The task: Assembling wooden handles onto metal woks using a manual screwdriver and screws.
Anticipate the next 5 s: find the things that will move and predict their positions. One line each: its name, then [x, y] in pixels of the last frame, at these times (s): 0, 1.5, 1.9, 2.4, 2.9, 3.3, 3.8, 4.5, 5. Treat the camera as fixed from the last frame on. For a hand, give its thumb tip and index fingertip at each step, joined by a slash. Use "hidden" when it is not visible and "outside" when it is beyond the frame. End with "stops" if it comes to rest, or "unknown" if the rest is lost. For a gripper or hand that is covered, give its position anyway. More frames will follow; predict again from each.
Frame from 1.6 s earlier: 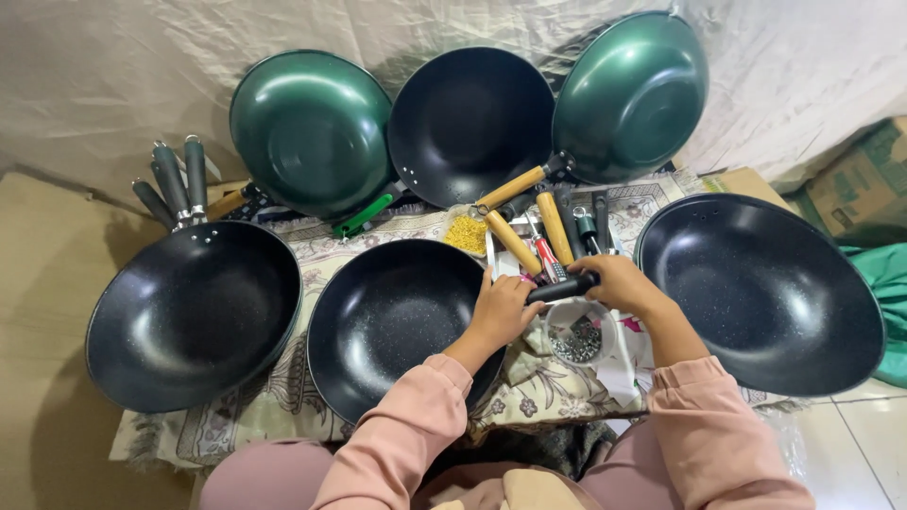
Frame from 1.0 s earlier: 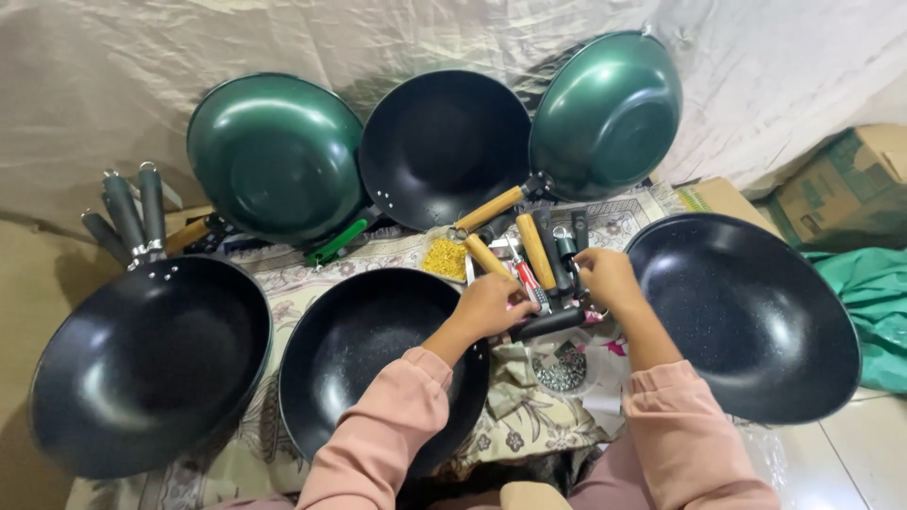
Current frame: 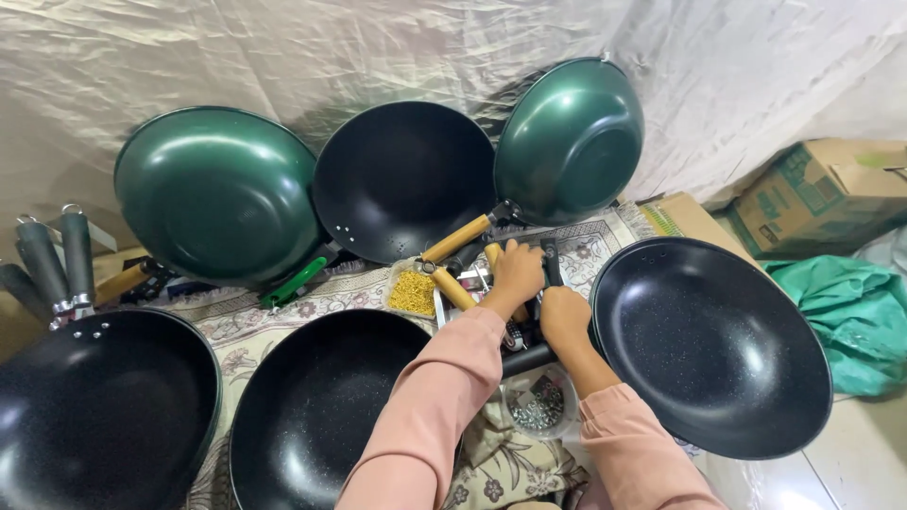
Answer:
green end cap with metal eye bolt: hidden [453, 326] [486, 345] [503, 364] [515, 350] [541, 341] [568, 337] [611, 317] [638, 298]
left hand: [535, 266]/[538, 260] [430, 321]/[451, 323] [467, 332]/[486, 339] [514, 389]/[506, 352] [498, 367]/[485, 358] [521, 351]/[519, 338] [548, 344]/[552, 332] [541, 349]/[538, 333] [508, 372]/[489, 355]
right hand: [554, 302]/[556, 307] [495, 378]/[493, 351] [509, 357]/[504, 343] [526, 348]/[524, 331] [541, 332]/[541, 318] [554, 332]/[556, 316] [587, 314]/[571, 312] [637, 292]/[621, 293] [669, 283]/[659, 285]

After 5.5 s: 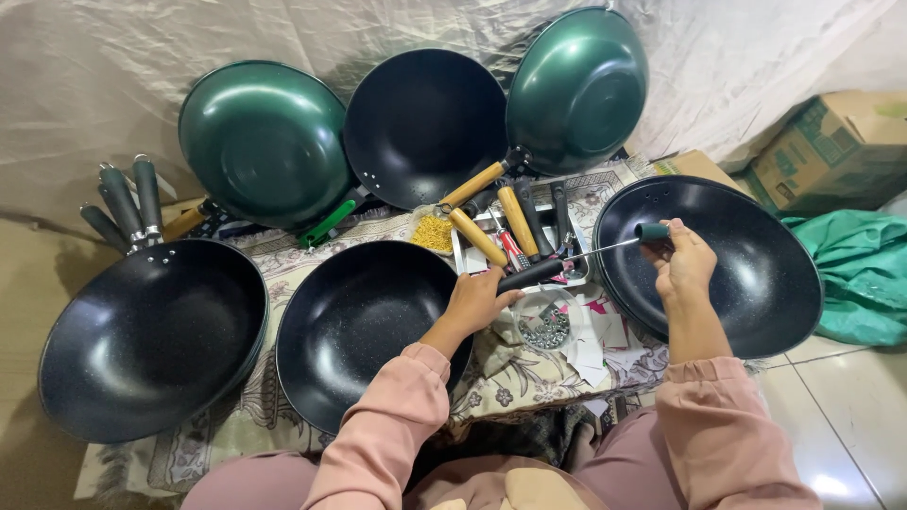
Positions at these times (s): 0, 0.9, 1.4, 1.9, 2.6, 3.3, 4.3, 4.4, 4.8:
green end cap with metal eye bolt: [649, 234] [625, 229] [574, 247] [570, 248] [568, 250] [569, 256] [566, 265] stops
left hand: [521, 293]/[502, 284] [515, 288]/[493, 283] [514, 290]/[492, 281] [513, 288]/[491, 279] [514, 291]/[494, 281] [499, 304]/[500, 275] [483, 306]/[496, 273] [483, 305]/[497, 273] [515, 310]/[513, 268]
right hand: [680, 219]/[669, 223] [656, 216]/[640, 220] [599, 227]/[586, 229] [569, 252]/[573, 232] [564, 265]/[573, 225] [550, 272]/[566, 224] [548, 281]/[571, 226] stops

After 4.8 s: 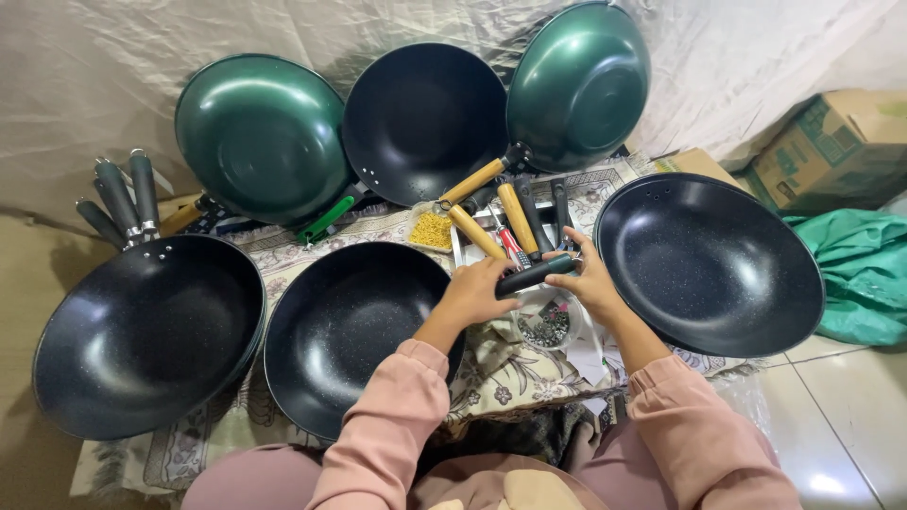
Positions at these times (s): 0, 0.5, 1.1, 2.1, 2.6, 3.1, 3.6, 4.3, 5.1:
black wok handle grip: [520, 279] [539, 272] stops
left hand: [516, 308]/[514, 266] [558, 279]/[547, 260] stops
right hand: [545, 284]/[566, 227] [565, 293]/[565, 226] [608, 266]/[588, 236] [579, 252]/[586, 254] [585, 253]/[587, 250] [586, 262]/[588, 256] [584, 257]/[586, 254] [581, 262]/[589, 258] [586, 256]/[589, 257]

